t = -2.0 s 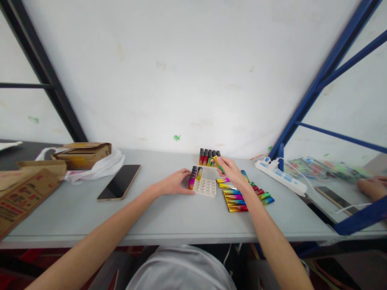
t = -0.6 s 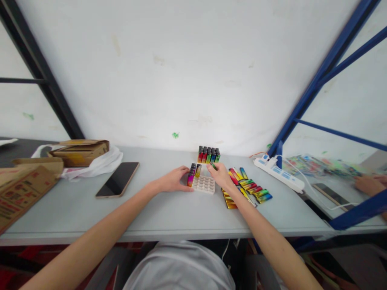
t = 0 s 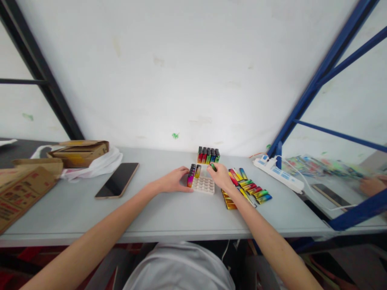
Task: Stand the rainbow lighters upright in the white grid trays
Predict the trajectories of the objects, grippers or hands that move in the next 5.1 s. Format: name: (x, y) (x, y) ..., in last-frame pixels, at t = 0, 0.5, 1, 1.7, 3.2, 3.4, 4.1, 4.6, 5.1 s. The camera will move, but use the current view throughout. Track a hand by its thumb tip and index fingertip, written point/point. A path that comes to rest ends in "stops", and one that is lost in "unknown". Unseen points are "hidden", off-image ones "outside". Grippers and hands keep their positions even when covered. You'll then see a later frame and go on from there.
green and gold lighter: (213, 168) (203, 176) (197, 174) (199, 170) stops
silver and gold lighter: hidden hidden hidden (233, 171) (214, 167) (212, 168) (205, 176) (197, 177) (197, 176)
right hand: (208, 166)/(213, 173) (202, 168)/(208, 176) (196, 173)/(201, 178) (231, 170)/(233, 172) (213, 159)/(214, 172) (213, 160)/(213, 172) (201, 170)/(205, 173) (195, 175)/(199, 177) (203, 170)/(210, 175)

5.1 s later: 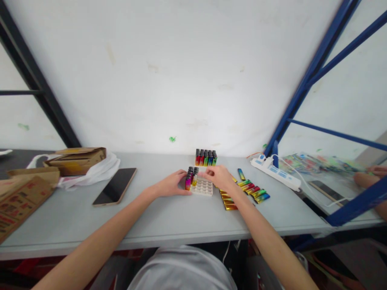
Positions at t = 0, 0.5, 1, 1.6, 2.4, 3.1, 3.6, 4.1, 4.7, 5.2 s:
red and gold lighter: hidden (228, 172) (219, 162) (215, 167) (203, 177) (194, 182) stops
purple and gold lighter: (218, 180) (218, 180) (218, 180) hidden hidden hidden hidden (219, 180) (218, 165) (216, 167)
right hand: (201, 172)/(207, 177) (227, 172)/(228, 174) (213, 158)/(215, 167) (208, 164)/(215, 173) (199, 170)/(203, 177) (193, 180)/(198, 183) (204, 173)/(208, 178) (220, 181)/(219, 180) (218, 162)/(218, 163) unknown

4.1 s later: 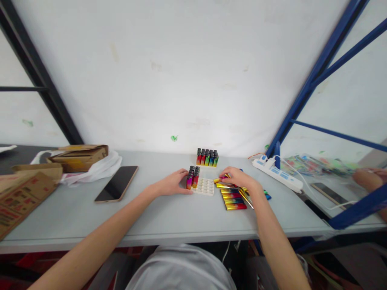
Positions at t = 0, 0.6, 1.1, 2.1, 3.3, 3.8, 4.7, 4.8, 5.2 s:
purple and gold lighter: (221, 180) (220, 165) (217, 167) (211, 172) (191, 182) stops
red and gold lighter: (230, 179) (230, 179) hidden hidden hidden (229, 172) (209, 155) (212, 157) (215, 165)
right hand: (221, 181)/(220, 180) (220, 162)/(220, 163) unknown

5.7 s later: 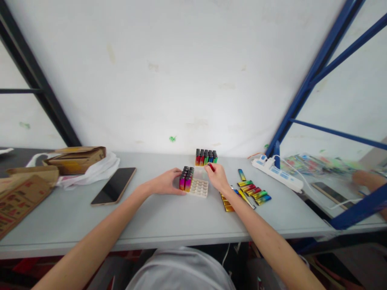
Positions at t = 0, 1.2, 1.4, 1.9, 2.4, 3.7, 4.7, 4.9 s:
red and gold lighter: (212, 168) (195, 174) stops
silver and gold lighter: (222, 186) (222, 186) (222, 186) (220, 181) (217, 163) (213, 166) (204, 177) (199, 178)
right hand: (205, 165)/(211, 174) (203, 172)/(204, 174) (221, 175)/(224, 174) (224, 183)/(225, 182) (220, 162)/(220, 157) (209, 166)/(217, 173) (201, 170)/(207, 177) (198, 174)/(206, 181)

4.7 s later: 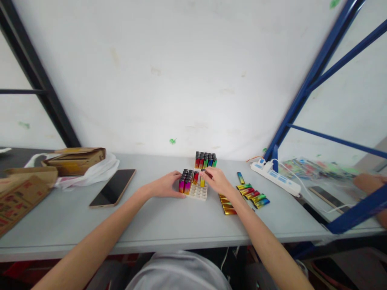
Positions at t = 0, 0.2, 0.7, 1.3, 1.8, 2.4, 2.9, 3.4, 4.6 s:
silver and gold lighter: (203, 180) (199, 181) (195, 181) stops
blue and gold lighter: (241, 178) (241, 178) (241, 178) (241, 178) (241, 178) (237, 176) (238, 173) (227, 162) (209, 173)
red and gold lighter: (230, 212) (230, 212) (230, 212) (230, 212) (236, 210) (228, 203) stops
blue and gold lighter: (232, 205) (232, 205) (232, 205) (232, 205) (230, 205) (224, 199) stops
purple and gold lighter: (229, 200) (229, 200) (229, 200) (229, 200) (228, 199) (223, 194) stops
blue and gold lighter: (227, 195) (227, 195) (227, 195) (227, 195) (227, 194) (221, 190) stops
right hand: (200, 173)/(207, 180) (198, 176)/(205, 184) (197, 177)/(203, 184) (248, 179)/(245, 177) (233, 201)/(232, 185) (224, 195)/(225, 183) (237, 169)/(240, 168) (221, 159)/(221, 162) (202, 170)/(209, 178)

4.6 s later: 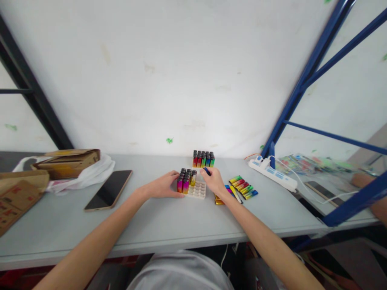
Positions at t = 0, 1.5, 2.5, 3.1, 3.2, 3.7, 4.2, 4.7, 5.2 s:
blue and gold lighter: (207, 172) (194, 181) stops
blue and gold lighter: (235, 180) (235, 180) (231, 181) (215, 171) (216, 167) (210, 169) stops
right hand: (200, 169)/(207, 177) (192, 183)/(198, 187) (227, 188)/(225, 185) (218, 167)/(217, 165) (218, 162)/(215, 159) (206, 164)/(205, 166) (201, 167)/(206, 176) stops

